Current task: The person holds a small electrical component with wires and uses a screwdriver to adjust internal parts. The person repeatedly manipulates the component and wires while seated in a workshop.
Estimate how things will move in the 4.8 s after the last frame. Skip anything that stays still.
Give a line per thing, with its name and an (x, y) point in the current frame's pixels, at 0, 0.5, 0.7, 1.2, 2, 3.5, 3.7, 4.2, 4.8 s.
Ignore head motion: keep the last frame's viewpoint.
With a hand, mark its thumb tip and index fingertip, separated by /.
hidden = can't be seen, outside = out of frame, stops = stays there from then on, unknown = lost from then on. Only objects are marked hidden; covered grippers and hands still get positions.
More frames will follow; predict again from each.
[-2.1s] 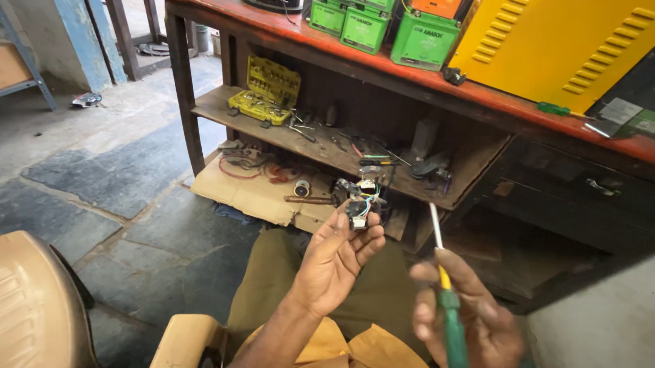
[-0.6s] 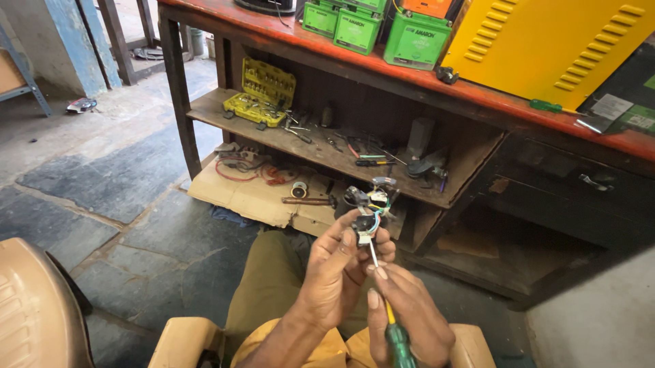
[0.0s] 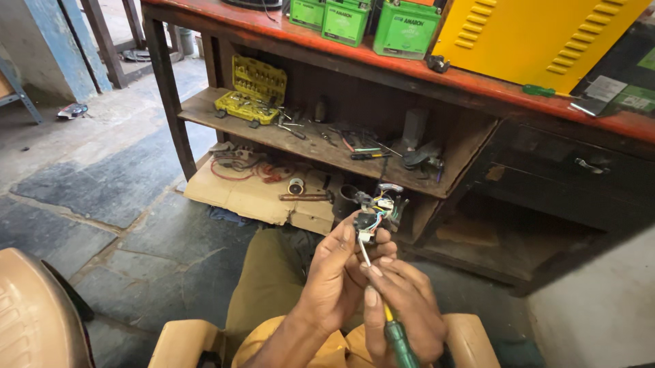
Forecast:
green-handled screwdriver: (389, 317) (388, 316) (383, 316) (385, 315) (402, 310) (426, 282) (431, 280) (445, 291) (459, 284)
wire harness with white connectors: (381, 208) (375, 208) (376, 209) (370, 203) (361, 196) (383, 235) (380, 228) (377, 244) (398, 241)
small black switch piece: (365, 221) (364, 223) (363, 222) (360, 219) (354, 207) (360, 237) (353, 232) (345, 242) (361, 242)
left hand: (346, 228)/(369, 213) (347, 231)/(366, 216) (347, 230)/(365, 215) (344, 226)/(362, 211) (338, 217)/(357, 204) (335, 229)/(361, 230) (329, 223)/(352, 227) (331, 224)/(345, 234) (368, 252)/(363, 245)
right hand: (373, 287)/(373, 270) (375, 283)/(373, 270) (370, 281)/(370, 270) (370, 282)/(368, 269) (385, 275)/(387, 261) (415, 252)/(414, 233) (428, 256)/(425, 232) (431, 254)/(393, 242) (437, 250)/(419, 230)

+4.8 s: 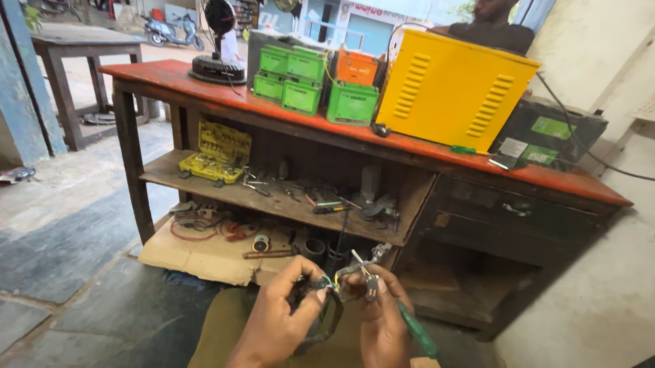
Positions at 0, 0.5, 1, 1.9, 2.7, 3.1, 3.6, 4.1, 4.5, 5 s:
green-handled screwdriver: (403, 312) (410, 319) (393, 314) (378, 312) (356, 296) (305, 246) (342, 231) (363, 250) (359, 250) (340, 286)
wire harness with white connectors: (348, 278) (348, 274) (334, 274) (339, 320) (312, 289) (271, 256) (316, 241) (342, 252) (335, 254) (325, 267)
small black switch piece: (315, 282) (319, 269) (303, 267) (326, 293) (300, 278) (250, 245) (271, 262) (320, 262) (309, 244) (305, 232)
left hand: (322, 291)/(318, 285) (327, 291)/(306, 236) (309, 278)/(296, 236) (326, 308)/(340, 273) (312, 289)/(295, 265) (254, 252)/(249, 239) (285, 258)/(267, 243) (328, 266)/(326, 252) (310, 243)/(312, 242) (309, 233)/(312, 232)
right hand: (383, 283)/(367, 267) (391, 285)/(378, 268) (383, 284)/(360, 276) (357, 301)/(345, 280) (327, 281)/(337, 247) (275, 247)/(283, 219) (321, 227)/(324, 210) (350, 240)/(347, 235) (343, 242)/(334, 239) (331, 285)/(326, 264)

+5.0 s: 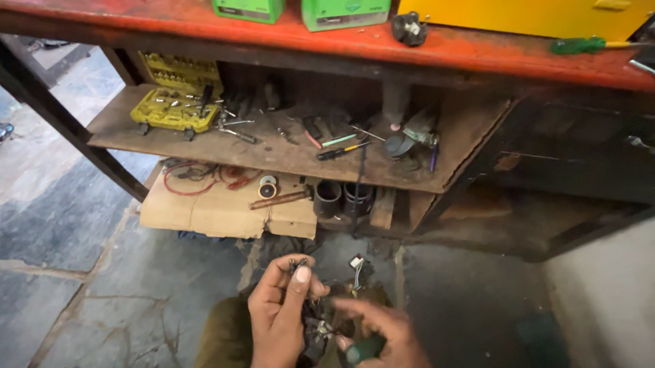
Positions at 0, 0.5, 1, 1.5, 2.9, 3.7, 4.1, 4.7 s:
green-handled screwdriver: (363, 350) (414, 304) (401, 303) (409, 297) (345, 337) (351, 326) (350, 322) (340, 318)
wire harness with white connectors: (338, 312) (379, 281) (370, 282) (374, 280) (310, 327) (318, 313) (314, 311) (319, 316)
black switch housing with white socket: (409, 29) (409, 29) (396, 20) (363, 137) (248, 329) (249, 326) (260, 336) (250, 335)
left hand: (304, 273)/(311, 263) (368, 133)/(343, 87) (399, 46)/outside (361, 175)/(344, 102) (248, 361)/(234, 307) (243, 359)/(236, 295) outside/(246, 309) (222, 347)/(251, 309)
right hand: (349, 347)/(340, 305) (374, 298)/(376, 274) (357, 288)/(361, 276) (367, 289)/(372, 280) (309, 333)/(310, 320) (320, 319)/(321, 311) (319, 319)/(320, 311) (327, 315)/(320, 304)

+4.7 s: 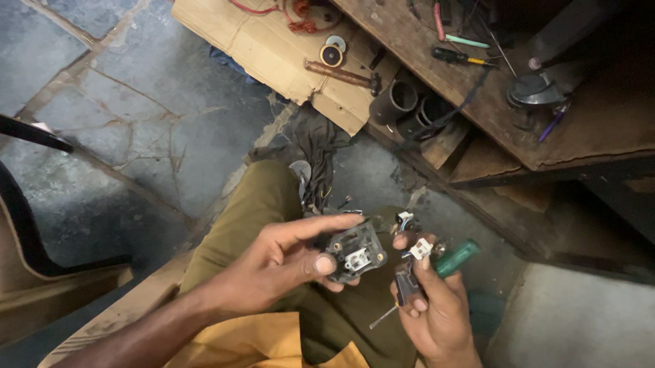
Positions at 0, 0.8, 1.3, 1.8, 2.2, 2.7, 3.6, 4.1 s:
green-handled screwdriver: (440, 270) (432, 313) (406, 309) (390, 314) (374, 318) (367, 318) stops
wire harness with white connectors: (411, 254) (398, 257) (386, 259) (380, 257) (377, 253) (376, 252) (375, 244) (376, 240)
black switch housing with white socket: (355, 252) (350, 254) (348, 258) (350, 259) (346, 260) (345, 259) (341, 259) (339, 258)
left hand: (334, 260)/(360, 221) (333, 256)/(360, 231) (332, 254)/(359, 235) (333, 251)/(358, 237) (334, 253)/(356, 244) (338, 253)/(357, 241) (337, 260)/(351, 239) (337, 272)/(351, 240)
right hand: (425, 259)/(417, 242) (387, 279)/(388, 270) (377, 279)/(372, 264) (378, 296)/(361, 267) (366, 296)/(356, 266) (364, 288)/(359, 267) (382, 294)/(362, 265) (368, 292)/(360, 271)

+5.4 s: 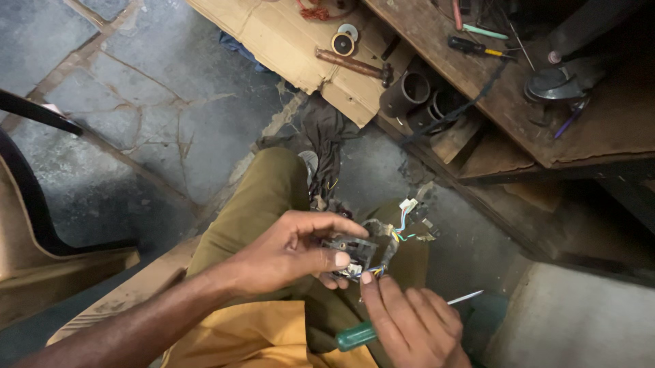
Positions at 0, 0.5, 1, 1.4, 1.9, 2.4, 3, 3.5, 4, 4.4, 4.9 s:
green-handled screwdriver: (379, 327) (377, 325) (381, 322) (380, 322) (399, 316) (433, 303) (463, 266) (453, 264) (465, 268) (444, 286) (425, 291)
wire harness with white connectors: (392, 240) (390, 241) (388, 242) (387, 240) (383, 258) (392, 260) (417, 259) (420, 259) (414, 261) (396, 266) (389, 262)
black switch housing with white socket: (351, 256) (351, 255) (354, 256) (356, 256) (356, 254) (359, 253) (360, 243) (356, 247) (351, 238) (354, 236) (362, 246)
left hand: (344, 260)/(366, 239) (344, 264)/(368, 237) (345, 256)/(368, 237) (345, 257)/(366, 237) (342, 252)/(367, 232) (344, 255)/(369, 230) (352, 282)/(373, 212) (355, 289)/(371, 219) (354, 272)/(355, 214) (342, 237)/(349, 211) (360, 268)/(358, 225)
right hand: (379, 293)/(372, 272) (377, 296)/(370, 272) (372, 287)/(375, 270) (375, 288)/(374, 267) (382, 278)/(387, 262) (397, 266)/(401, 256) (427, 254)/(425, 248) (435, 252)/(427, 246) (423, 256)/(423, 247) (402, 262)/(410, 252) (392, 261)/(404, 251)

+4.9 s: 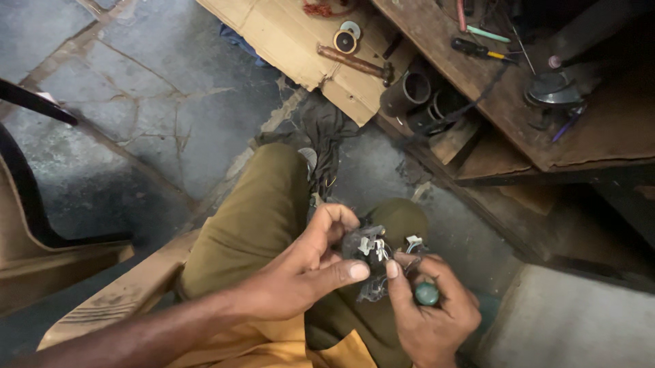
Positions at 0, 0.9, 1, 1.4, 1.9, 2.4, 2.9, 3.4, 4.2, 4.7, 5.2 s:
green-handled screwdriver: (426, 293) (404, 296) (400, 296) (400, 289) (397, 293) (390, 294) (372, 302) (422, 279) (442, 272) (437, 285) (408, 308)
left hand: (362, 270)/(360, 226) (366, 281)/(362, 228) (365, 281)/(363, 230) (362, 279)/(362, 228) (367, 289)/(365, 232) (362, 283)/(362, 229) (356, 269)/(364, 232) (353, 252)/(366, 225) (339, 229)/(367, 217) (356, 256)/(371, 222) (365, 279)/(377, 224)
right hand: (394, 263)/(406, 253) (382, 264)/(396, 256) (381, 267)/(392, 257) (378, 266)/(390, 250) (377, 269)/(391, 256) (376, 272)/(387, 255) (371, 275)/(381, 258) (391, 262)/(399, 256) (408, 268)/(406, 255) (397, 266)/(402, 259) (387, 271)/(402, 264)

